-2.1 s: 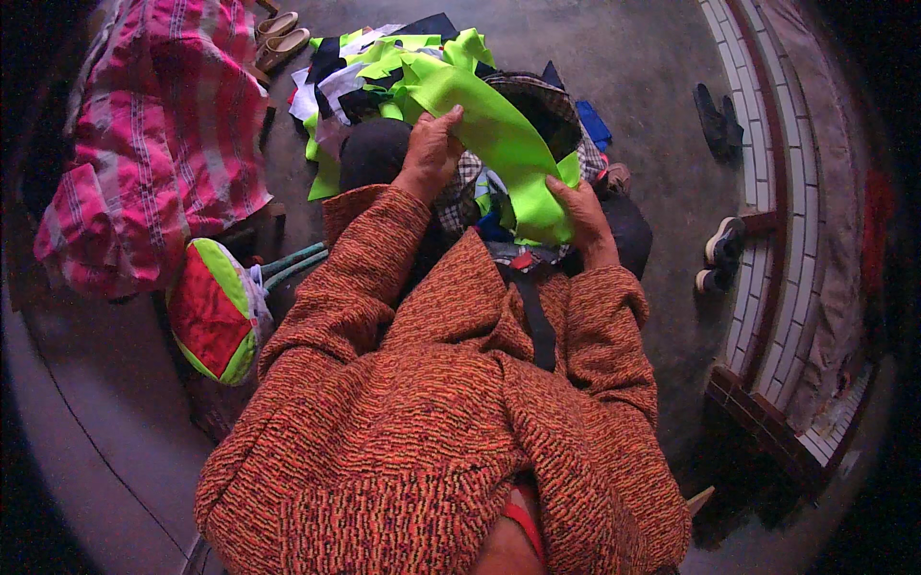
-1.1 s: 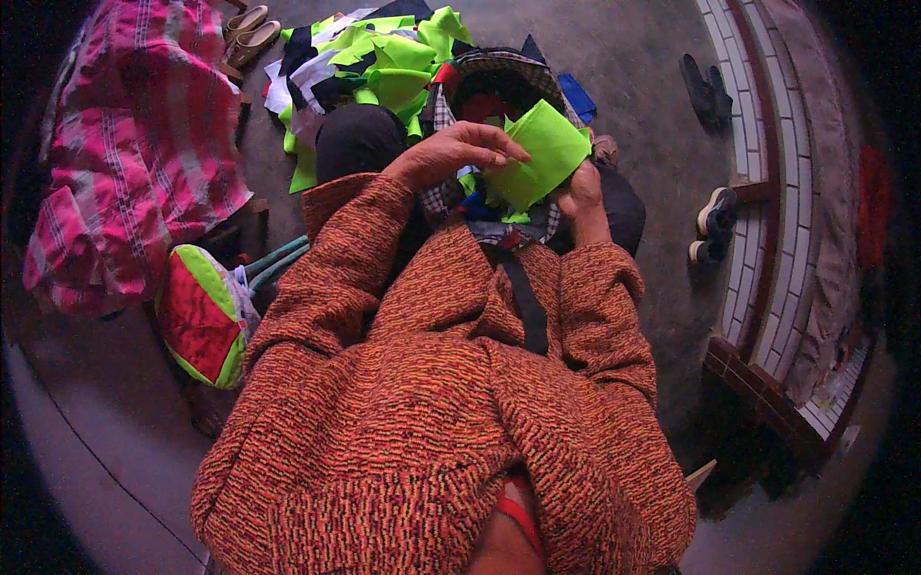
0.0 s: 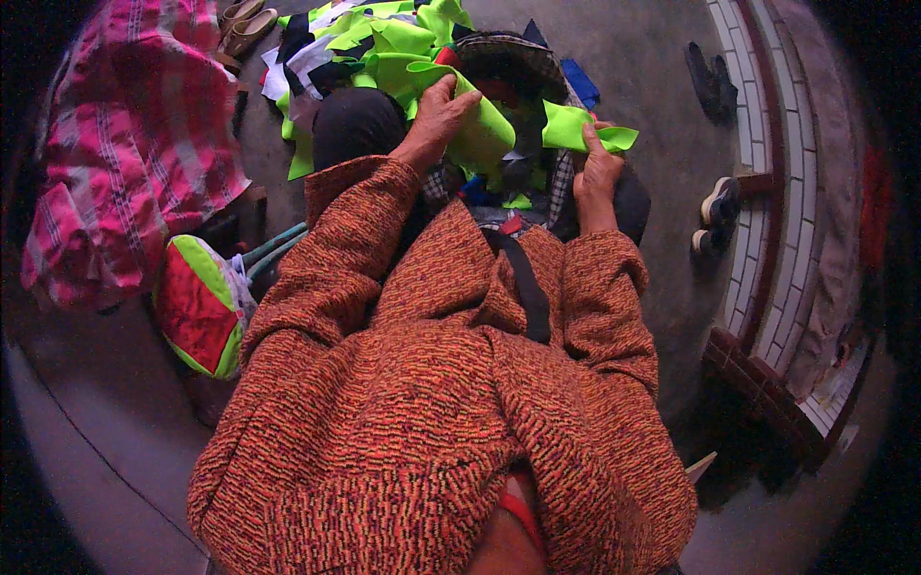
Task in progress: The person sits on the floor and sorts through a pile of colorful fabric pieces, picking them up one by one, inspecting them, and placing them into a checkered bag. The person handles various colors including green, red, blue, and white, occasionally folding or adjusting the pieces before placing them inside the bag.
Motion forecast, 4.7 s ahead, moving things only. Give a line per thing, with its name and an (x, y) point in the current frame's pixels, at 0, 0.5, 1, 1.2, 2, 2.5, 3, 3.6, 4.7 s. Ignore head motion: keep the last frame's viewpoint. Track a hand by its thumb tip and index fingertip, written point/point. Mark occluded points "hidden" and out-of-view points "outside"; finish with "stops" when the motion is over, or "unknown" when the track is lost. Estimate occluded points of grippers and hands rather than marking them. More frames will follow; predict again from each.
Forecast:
long neon green fabric strip: (475, 122) (481, 161) (481, 161) (481, 161) (481, 161) (481, 161) (481, 161) hidden hidden
small neon green fabric scrap: (578, 131) (573, 133) (503, 149) (503, 149) (503, 149) (503, 149) (503, 149) hidden hidden
bunch of neon green fabric pieces: (400, 55) (400, 55) (400, 55) (400, 55) (389, 56) (339, 50) (374, 24) (557, 102) (516, 99)
black fabric strip: hidden hidden hidden hidden hidden hidden hidden (467, 137) (507, 157)
left hand: (478, 95)/(474, 95) (486, 131)/(476, 115) (488, 129)/(482, 114) (479, 92)/(472, 74) (379, 89)/(371, 82) (302, 45)/(306, 39) (362, 50)/(355, 30) (538, 201)/(553, 180) (495, 146)/(488, 117)
right hand: (587, 124)/(596, 120) (576, 128)/(593, 115) (551, 133)/(563, 121) (549, 137)/(558, 124) (522, 148)/(522, 141) (521, 138)/(518, 132) (547, 133)/(521, 99) (577, 138)/(562, 129) (539, 154)/(541, 127)

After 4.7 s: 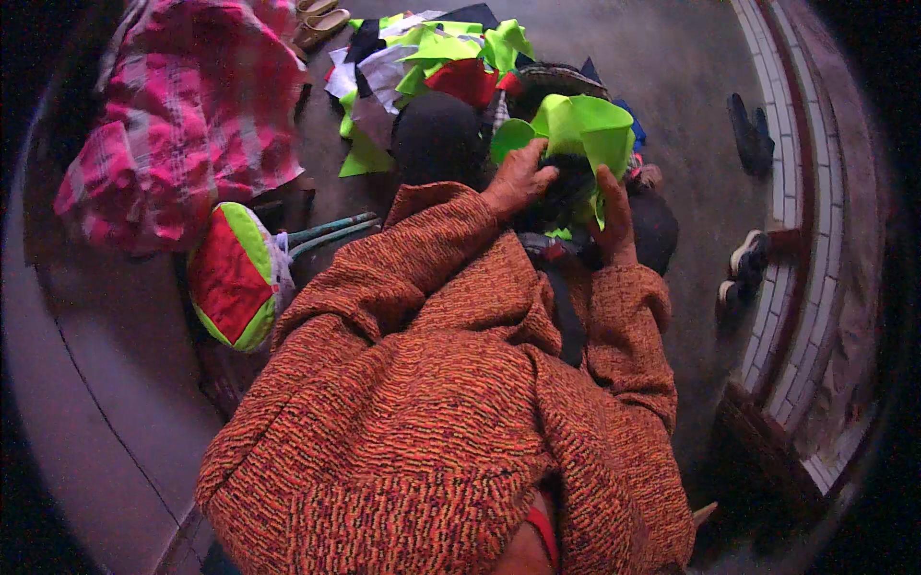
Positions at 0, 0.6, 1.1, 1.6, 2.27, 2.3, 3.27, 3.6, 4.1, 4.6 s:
bunch of neon green fabric pieces: (578, 129) (615, 149) (620, 165) (632, 181) (621, 173) (623, 173) (584, 141) (552, 142) (562, 141) (550, 153)
black fabric strip: (567, 180) (567, 165) (536, 149) (430, 27) (461, 70) stops
wide neon green fabric piece: (511, 138) (531, 132) (559, 140) outside (440, 42) stops
dark green fabric piece: hidden hidden hidden hidden hidden hidden hidden hidden (554, 99) (596, 149)
left hand: (554, 170)/(550, 143) (550, 156)/(560, 142) (524, 115)/(533, 118) (411, 30)/(409, 10) (492, 85)/(496, 78) (506, 99)/(511, 94) (551, 117)/(561, 112) (549, 117)/(557, 115) (564, 152)/(574, 130) (562, 143)/(564, 138)
right hand: (594, 183)/(598, 158) (640, 163)/(616, 145) (651, 175)/(637, 157) (660, 183)/(644, 163) (654, 179)/(639, 158) (653, 180)/(638, 158) (659, 165)/(633, 145) (614, 164)/(637, 133) (557, 175)/(588, 131) (618, 154)/(584, 143)

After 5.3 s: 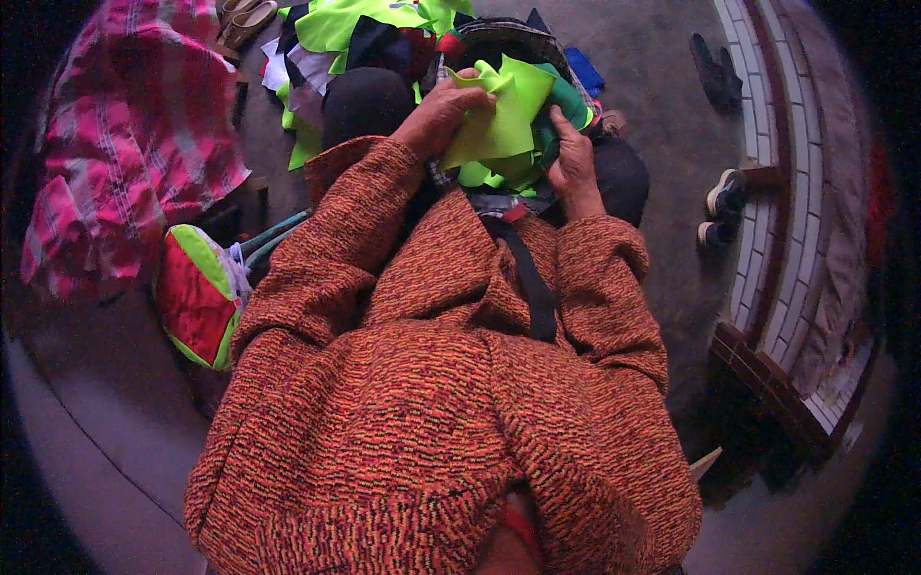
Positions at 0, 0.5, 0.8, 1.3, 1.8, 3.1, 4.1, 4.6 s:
bunch of neon green fabric pieces: (498, 112) (485, 111) (479, 122) (489, 108) (443, 90) (511, 122) (507, 100) (498, 119)
dark green fabric piece: (561, 103) (543, 89) (529, 93) (554, 94) (569, 109) hidden hidden hidden
left hand: (493, 97)/(498, 88) (492, 99)/(499, 70) (503, 102)/(496, 84) (476, 90)/(478, 71) (433, 67)/(429, 55) (490, 111)/(495, 92) (482, 92)/(491, 85) (492, 93)/(504, 103)
right hand: (552, 108)/(542, 97) (540, 113)/(540, 97) (527, 117)/(523, 102) (567, 103)/(571, 92) (584, 103)/(599, 103) (546, 104)/(556, 84) (557, 104)/(563, 103) (530, 116)/(536, 106)

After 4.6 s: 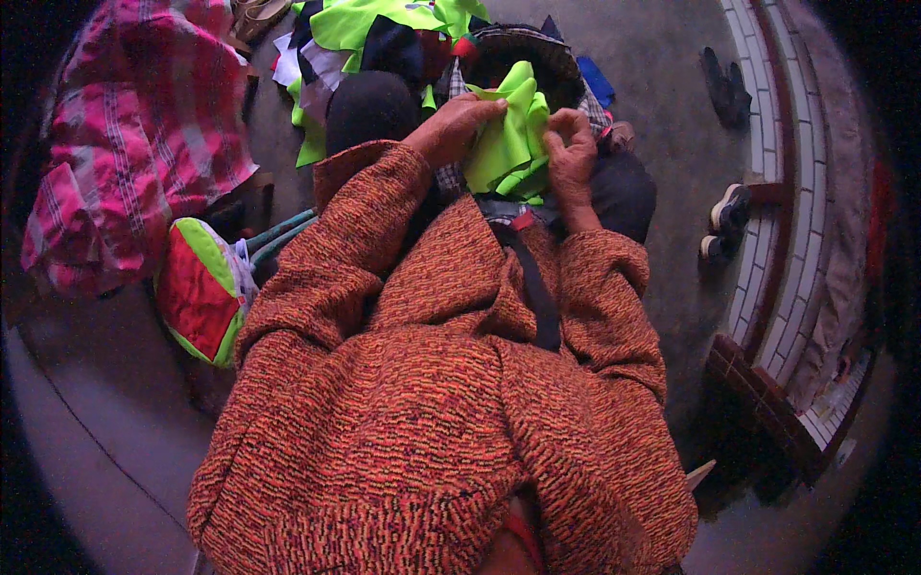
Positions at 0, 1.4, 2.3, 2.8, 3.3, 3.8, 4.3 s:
bunch of neon green fabric pieces: (509, 126) (526, 125) (546, 126) (498, 132) stops
black fabric strip: (393, 45) (393, 45) (393, 45) (393, 45) (393, 45) (393, 45) (367, 50)
wide neon green fabric piece: (360, 19) (360, 19) (360, 19) (360, 19) (360, 19) (360, 19) outside
left hand: (506, 102)/(517, 112) (503, 109)/(516, 100) (533, 165)/(547, 117) (474, 79)/(475, 70) (419, 27)/(422, 16) (390, 67)/(365, 56) (352, 37)/(336, 36)
right hand: (542, 126)/(549, 116) (592, 122)/(576, 113) (546, 120)/(544, 113) (556, 146)/(580, 118) (526, 175)/(520, 158) (504, 184)/(504, 167) (494, 190)/(494, 172)

